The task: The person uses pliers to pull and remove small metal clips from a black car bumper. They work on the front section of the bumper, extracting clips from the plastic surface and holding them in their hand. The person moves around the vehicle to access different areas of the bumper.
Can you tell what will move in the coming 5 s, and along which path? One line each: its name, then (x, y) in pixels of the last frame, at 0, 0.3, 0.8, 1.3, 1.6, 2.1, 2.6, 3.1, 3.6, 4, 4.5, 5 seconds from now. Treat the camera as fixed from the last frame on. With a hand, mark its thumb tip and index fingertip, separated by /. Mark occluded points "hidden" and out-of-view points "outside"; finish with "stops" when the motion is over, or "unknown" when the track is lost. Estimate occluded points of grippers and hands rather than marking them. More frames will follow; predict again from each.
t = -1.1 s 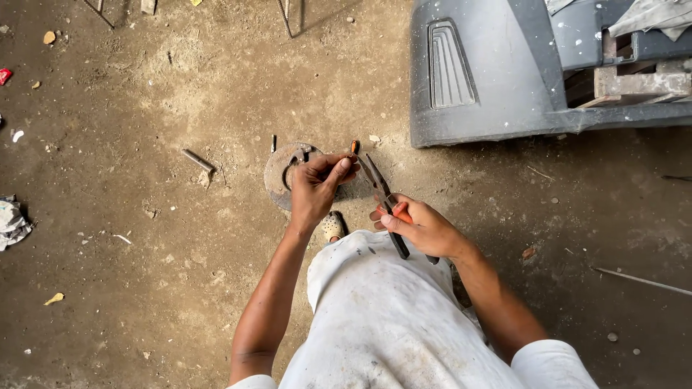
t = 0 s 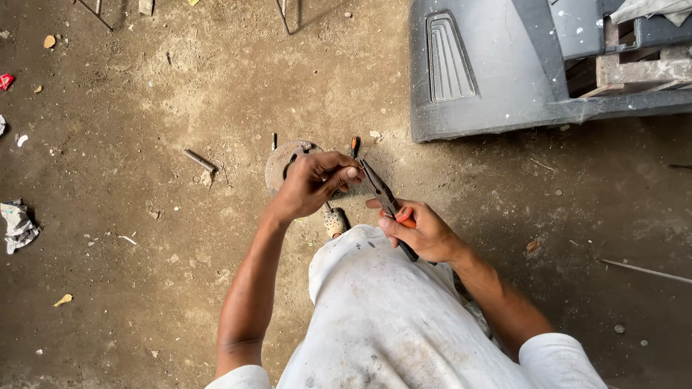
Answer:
long-nose pliers with orange and black handles: (389, 205) (391, 200) (385, 190) (377, 184) (369, 179) (358, 163) (351, 160) (355, 163) (359, 170) (361, 173) stops
thin metal wire: (359, 165) (365, 164) (367, 156) (359, 158) (352, 151) (341, 140) (331, 129) (344, 140) (348, 150) (349, 152) stops
left hand: (354, 173)/(359, 172) (358, 171)/(362, 170) (359, 167)/(360, 163) (351, 176)/(352, 163) (351, 176)/(347, 166) (339, 156)/(337, 167) (318, 148)/(320, 146) (325, 154)/(326, 157) (336, 165)/(338, 172) stops
right hand: (380, 224)/(369, 212) (379, 217)/(371, 205) (376, 208)/(369, 196) (368, 203)/(365, 190) (360, 194)/(362, 195) (357, 173)/(362, 172) (340, 176)/(345, 172) (346, 182)/(352, 168) (352, 187)/(349, 169) (355, 197)/(351, 172) (353, 197)/(350, 176) (352, 190)/(358, 204)

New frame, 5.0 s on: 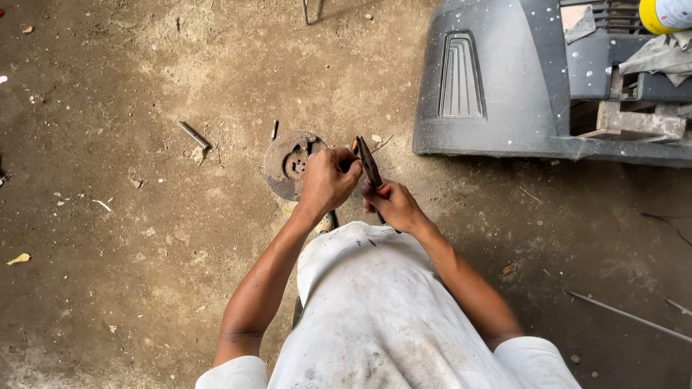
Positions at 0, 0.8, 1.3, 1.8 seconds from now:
long-nose pliers with orange and black handles: (373, 177) (377, 170) (387, 182) (392, 184)
thin metal wire: (374, 151) (376, 148) (387, 158) (390, 159)
left hand: (357, 162)/(356, 164) (359, 157)/(358, 158) (368, 171)/(368, 176) (371, 176)/(373, 184)
right hand: (362, 190)/(365, 204) (367, 185)/(367, 181) (378, 196)/(377, 190) (383, 199)/(383, 192)

